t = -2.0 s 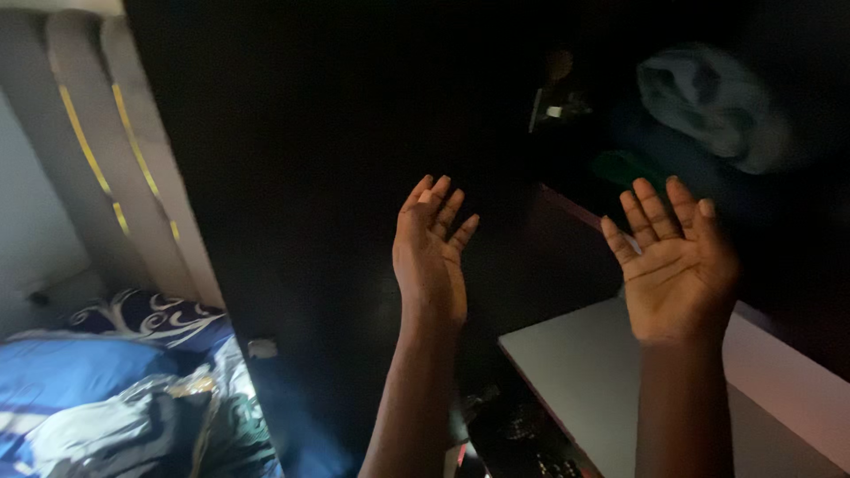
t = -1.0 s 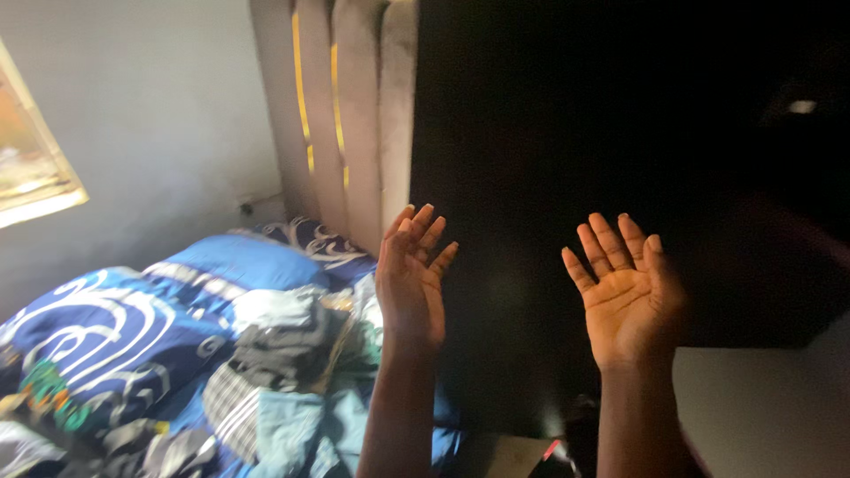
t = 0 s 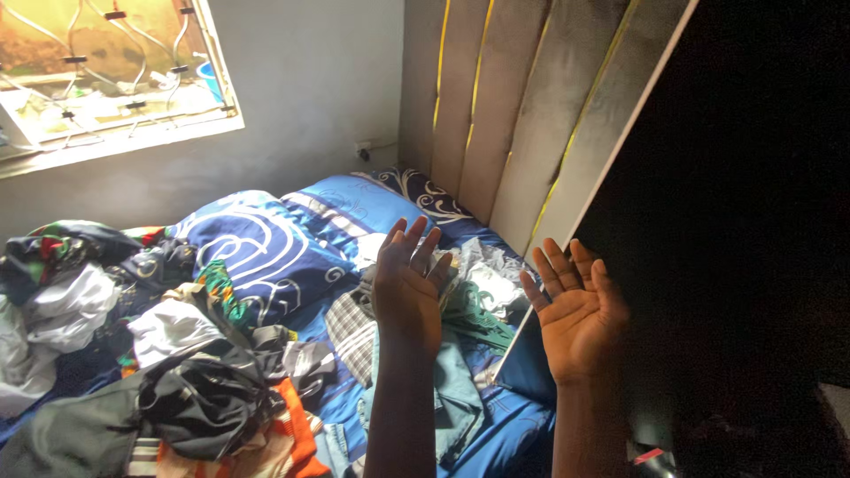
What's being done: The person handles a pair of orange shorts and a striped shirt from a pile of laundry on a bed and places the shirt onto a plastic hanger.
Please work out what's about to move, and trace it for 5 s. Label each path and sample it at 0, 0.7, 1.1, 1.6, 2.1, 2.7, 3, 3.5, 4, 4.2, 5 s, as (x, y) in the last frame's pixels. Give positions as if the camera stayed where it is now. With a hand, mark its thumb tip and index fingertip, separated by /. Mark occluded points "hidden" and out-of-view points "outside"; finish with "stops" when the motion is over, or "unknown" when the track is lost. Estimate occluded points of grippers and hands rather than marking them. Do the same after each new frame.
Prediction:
left hand: (393, 243)/(401, 219) (267, 252)/(290, 231) (224, 244)/(251, 225) (209, 257)/(231, 236) (179, 295)/(189, 279) (188, 324)/(196, 309) (205, 325)/(217, 310) (229, 310)/(238, 296) (346, 265)/(353, 259) (386, 255)/(392, 253) (414, 250)/(422, 251)
right hand: (600, 266)/(570, 248) (496, 267)/(475, 254) (450, 245)/(431, 236) (418, 228)/(401, 227) (382, 232)/(360, 234) (369, 258)/(350, 262) (370, 269)/(353, 274) (386, 267)/(371, 271) (460, 260)/(446, 262) (492, 259)/(477, 260) (491, 278)/(482, 281)

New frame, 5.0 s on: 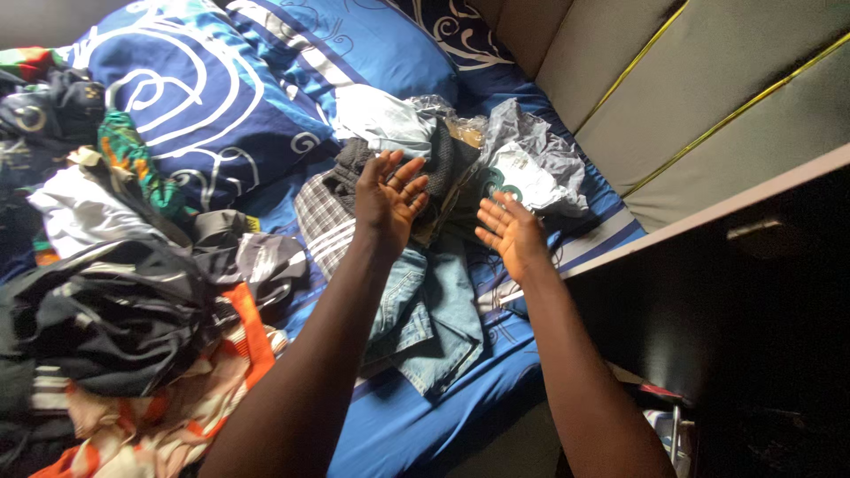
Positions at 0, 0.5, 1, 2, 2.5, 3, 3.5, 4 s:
green plastic hanger: (507, 229) (507, 229) (508, 221) (500, 191) (516, 165) (465, 174) (365, 231) (263, 279)
left hand: (384, 156)/(403, 152) (401, 153)/(416, 151) (380, 169)/(395, 168) (316, 229)/(339, 223) (314, 229)/(338, 222) (349, 246)/(363, 241) (295, 263)/(314, 248) (213, 324)/(229, 302)
right hand: (509, 199)/(495, 195) (498, 236)/(496, 246) (523, 225)/(509, 232) (538, 202)/(542, 201) (596, 129)/(591, 136) (583, 201)/(573, 187) (496, 258)/(481, 237) (416, 254)/(400, 241)

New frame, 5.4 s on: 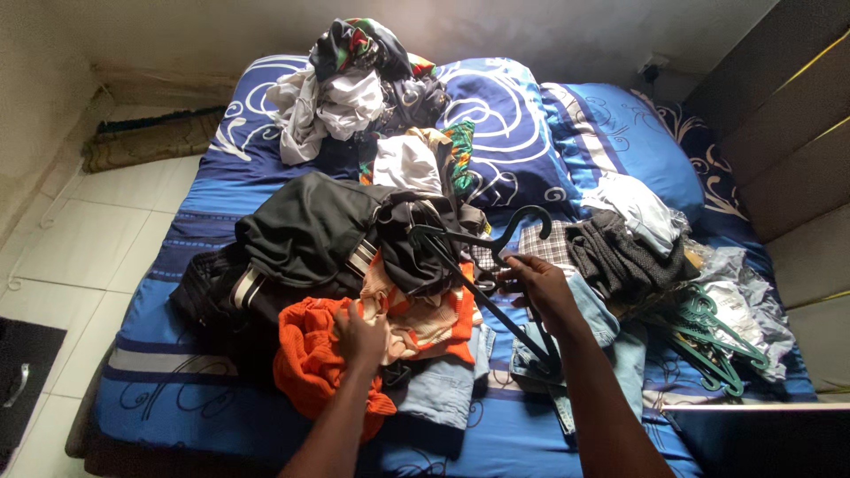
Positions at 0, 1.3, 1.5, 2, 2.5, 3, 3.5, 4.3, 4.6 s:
green plastic hanger: (489, 272) (438, 320) (448, 326) (580, 350) (625, 326) (730, 298) stops
orange shorts: (321, 356) (258, 237) (290, 260) (344, 267) (441, 233) (472, 304) (633, 172) (593, 285) (568, 296)
left hand: (384, 318)/(354, 302) (131, 142)/(160, 136) (219, 155)/(238, 157) (305, 174)/(308, 177) (412, 146)/(423, 149) (541, 228)/(544, 223) (553, 263)/(539, 244) (522, 288)/(525, 297) (524, 325)/(522, 315)
right hand: (513, 262)/(503, 259) (468, 313)/(464, 306) (473, 318)/(469, 312) (595, 348)/(598, 340) (607, 317)/(613, 325) (561, 244)/(533, 245) (733, 144)/(696, 135) (567, 319)/(539, 313) (558, 322)/(535, 334)

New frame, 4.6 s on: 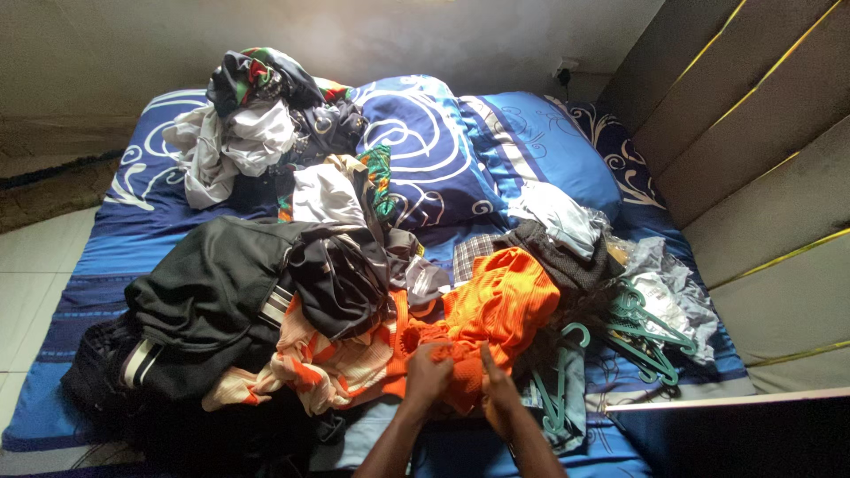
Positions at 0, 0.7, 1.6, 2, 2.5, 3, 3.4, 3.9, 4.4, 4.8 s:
orange shorts: (481, 329) (485, 333) (489, 307) (489, 313) (468, 296) (458, 278) (507, 242) (448, 262) (453, 269) (455, 274)
left hand: (451, 360)/(449, 348) (450, 376)/(413, 341) (368, 283)/(381, 270) (478, 341)/(469, 293) (391, 238)/(398, 242) (380, 216)/(382, 197) (351, 211)/(345, 207) (315, 200)/(324, 181) (336, 214)/(351, 218) (322, 225)/(344, 224)
right hand: (483, 352)/(467, 365) (466, 332)/(461, 321) (602, 285)/(610, 270) (514, 277)/(488, 275) (551, 271)/(551, 250) (534, 281)/(521, 269) (661, 148)/(694, 121) (550, 215)/(569, 212) (566, 194)/(554, 192) (577, 222)/(570, 217)

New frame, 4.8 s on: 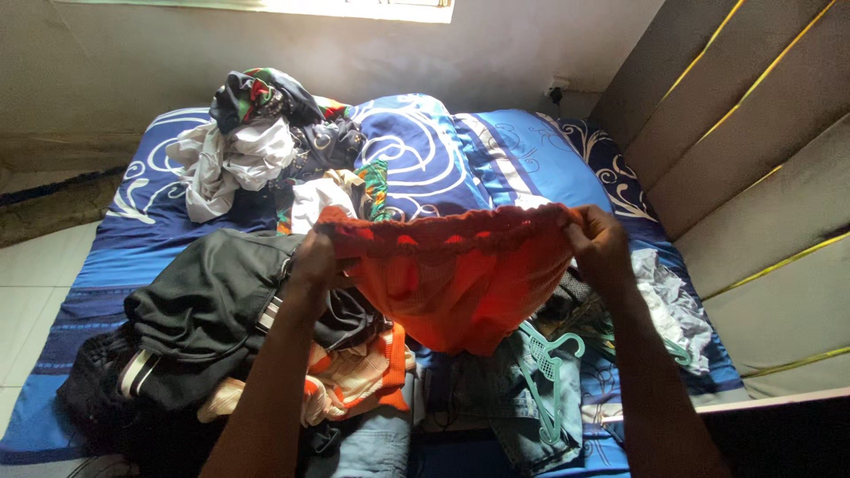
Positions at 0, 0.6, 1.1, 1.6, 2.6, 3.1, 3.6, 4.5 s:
orange shorts: (452, 272) (457, 285) (482, 268) (520, 195) (482, 230) (491, 237) (477, 279) (462, 287)
left hand: (325, 226)/(345, 226) (355, 224)/(405, 232) (321, 206)/(321, 174) (193, 23)/(263, 7) (309, 145)/(301, 79) (361, 193)/(345, 124) (387, 269)/(376, 275) (376, 254)/(375, 250)
right hand: (567, 222)/(560, 218) (516, 276)/(495, 249) (638, 206)/(644, 201) outside/(801, 41) (566, 222)/(643, 112) (627, 174)/(644, 163) (580, 229)/(576, 238) (540, 261)/(535, 254)

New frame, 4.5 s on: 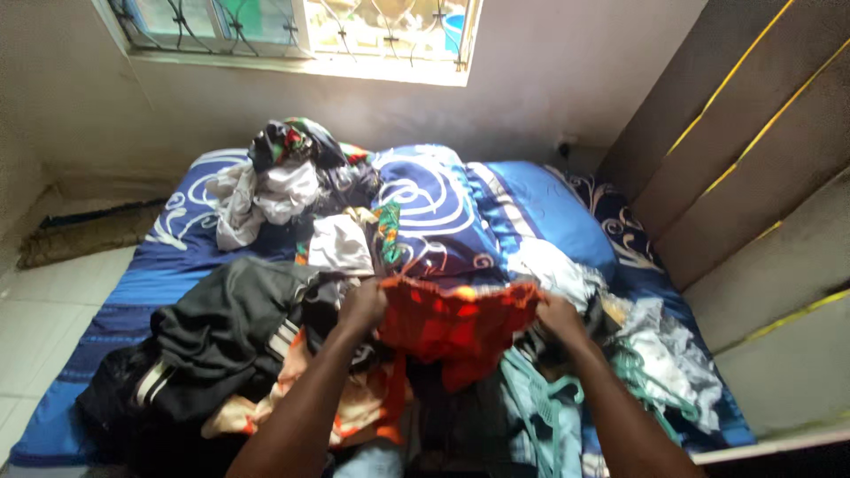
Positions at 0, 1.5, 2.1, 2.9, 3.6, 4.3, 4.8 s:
orange shorts: (458, 323) (457, 318) (463, 309) (467, 305) (481, 305) (473, 320) (468, 321)
left hand: (378, 287)/(378, 283) (376, 271)/(374, 274) (394, 275)/(402, 277) (402, 270)/(413, 268) (417, 241)/(429, 237) (405, 271)/(418, 264) (401, 269)/(412, 265)
right hand: (535, 302)/(531, 296) (529, 283)/(528, 288) (534, 294)/(531, 287) (527, 280)/(521, 271) (558, 268)/(552, 255) (545, 290)/(538, 274) (537, 289)/(529, 274)

